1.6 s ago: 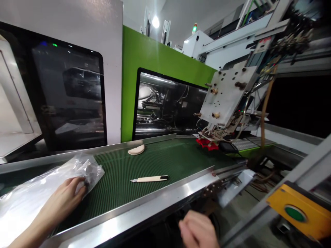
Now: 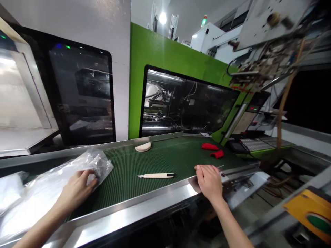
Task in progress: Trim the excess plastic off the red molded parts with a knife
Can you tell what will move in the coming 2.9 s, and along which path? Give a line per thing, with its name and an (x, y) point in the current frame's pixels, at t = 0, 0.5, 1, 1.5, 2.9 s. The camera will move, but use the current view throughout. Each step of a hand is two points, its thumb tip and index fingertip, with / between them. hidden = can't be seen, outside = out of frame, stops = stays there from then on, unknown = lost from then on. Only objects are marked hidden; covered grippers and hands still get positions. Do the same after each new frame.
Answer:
red molded plastic handle: (210, 147) (210, 147) (210, 147) (203, 148) (170, 145)
left hand: (95, 175)/(94, 173) (98, 177)/(96, 174) (98, 178)/(96, 175) (95, 177)/(95, 176) (95, 182)/(97, 180)
right hand: (195, 169)/(197, 170) (195, 169)/(197, 170) (195, 167)/(197, 166) (205, 152)/(207, 149) (173, 153)/(173, 148)

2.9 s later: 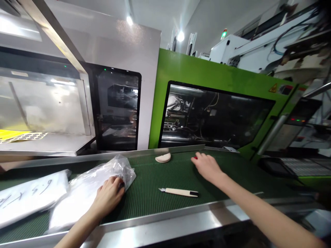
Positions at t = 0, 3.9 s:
red molded plastic handle: (195, 158) (191, 168)
right hand: (196, 166)/(196, 161) outside

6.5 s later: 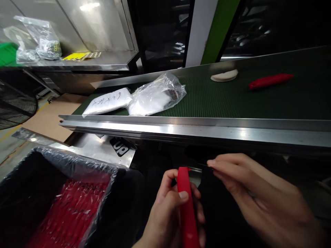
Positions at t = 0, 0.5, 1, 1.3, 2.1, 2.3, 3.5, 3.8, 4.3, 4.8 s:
cream-handled craft knife: (220, 168) (207, 176) (215, 178) (213, 177) (203, 179) (201, 180) (197, 195) (200, 206) (199, 202) (199, 198)
red molded plastic handle: (187, 208) (189, 217) (192, 220) (194, 224) (183, 219) (183, 220) (179, 219) (176, 212) (171, 201) (176, 207)
left hand: (186, 190)/(184, 179) (188, 199)/(191, 186) (192, 195)/(191, 181) (198, 198)/(193, 184) (180, 186)/(187, 181) (179, 187)/(186, 182) (172, 181)/(182, 182) (169, 176)/(179, 178) (166, 169)/(172, 171) (170, 173)/(177, 172)
right hand: (225, 181)/(208, 168) (219, 190)/(202, 172) (206, 179)/(195, 166) (194, 178)/(192, 181) (216, 190)/(198, 176) (214, 190)/(197, 178) (213, 208)/(194, 195) (214, 221)/(190, 204) unknown

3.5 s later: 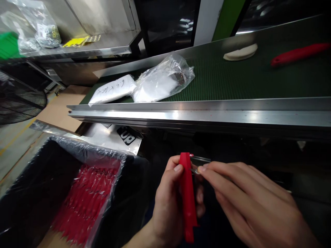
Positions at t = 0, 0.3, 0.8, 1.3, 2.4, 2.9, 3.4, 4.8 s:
cream-handled craft knife: (207, 175) (209, 185) (210, 181) (210, 177) (234, 192) (225, 180) (240, 172) (242, 175)
red molded plastic handle: (188, 197) (185, 191) (179, 181) (184, 187) (187, 191) (183, 195) (192, 197) (195, 200)
left hand: (180, 163)/(190, 165) (177, 158)/(187, 160) (174, 152)/(179, 154) (178, 156)/(185, 155) (178, 157)/(188, 160) (201, 170)/(192, 168) (210, 181)/(198, 176) (216, 186)/(203, 181)
right hand: (222, 188)/(203, 175) (223, 200)/(199, 184) unknown

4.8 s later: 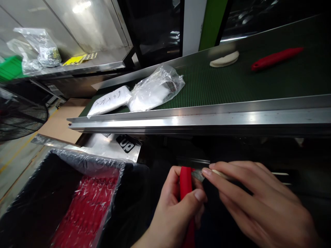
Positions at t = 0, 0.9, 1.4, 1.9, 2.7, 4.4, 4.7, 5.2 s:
cream-handled craft knife: (229, 176) (223, 177) (225, 178) (225, 178) (236, 152) hidden (243, 155) (212, 169)
red molded plastic handle: (187, 203) (185, 209) (187, 211) (189, 213) (195, 218) (227, 85) stops
red molded plastic handle: (277, 59) (277, 59) (277, 59) (277, 59) (277, 59) (289, 42) (214, 180) (192, 207)
left hand: (204, 188)/(195, 184) (192, 190)/(199, 185) (193, 197)/(201, 192) (186, 188)/(201, 192) (189, 184)/(221, 220) (322, 30)/outside (222, 171)/(217, 154) (196, 187)/(194, 174)
right hand: (224, 184)/(206, 172) (223, 188)/(204, 178) (223, 187)/(207, 175) (225, 191)/(208, 182) (240, 172)/(234, 156) unknown

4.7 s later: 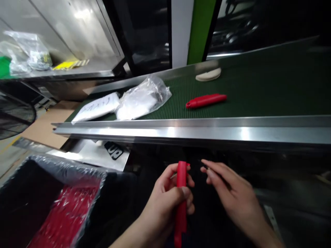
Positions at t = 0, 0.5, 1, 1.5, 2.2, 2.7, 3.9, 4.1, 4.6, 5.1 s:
cream-handled craft knife: (216, 173) (181, 189) (174, 194) (173, 192) (184, 222) (184, 234) (179, 207) (179, 197) (193, 194) (205, 183)
red molded plastic handle: (181, 202) (162, 230) (159, 236) (159, 234) (151, 214) (150, 201) (156, 217) (156, 226) (157, 224) (161, 228)
left hand: (190, 192)/(189, 173) (165, 208)/(166, 192) (154, 210)/(163, 200) (154, 207)/(163, 199) (146, 189)/(154, 181) (145, 178)/(151, 171) (165, 203)/(159, 186) (169, 213)/(162, 200) (171, 210)/(165, 198) (174, 234)/(168, 216)
right hand: (210, 177)/(203, 165) (187, 197)/(172, 184) (185, 208)/(167, 195) (184, 207)/(166, 194) (182, 232)/(162, 219) (182, 243)/(159, 233) (192, 218)/(176, 206) (180, 206)/(167, 188) (189, 205)/(172, 191) (202, 191)/(187, 179)

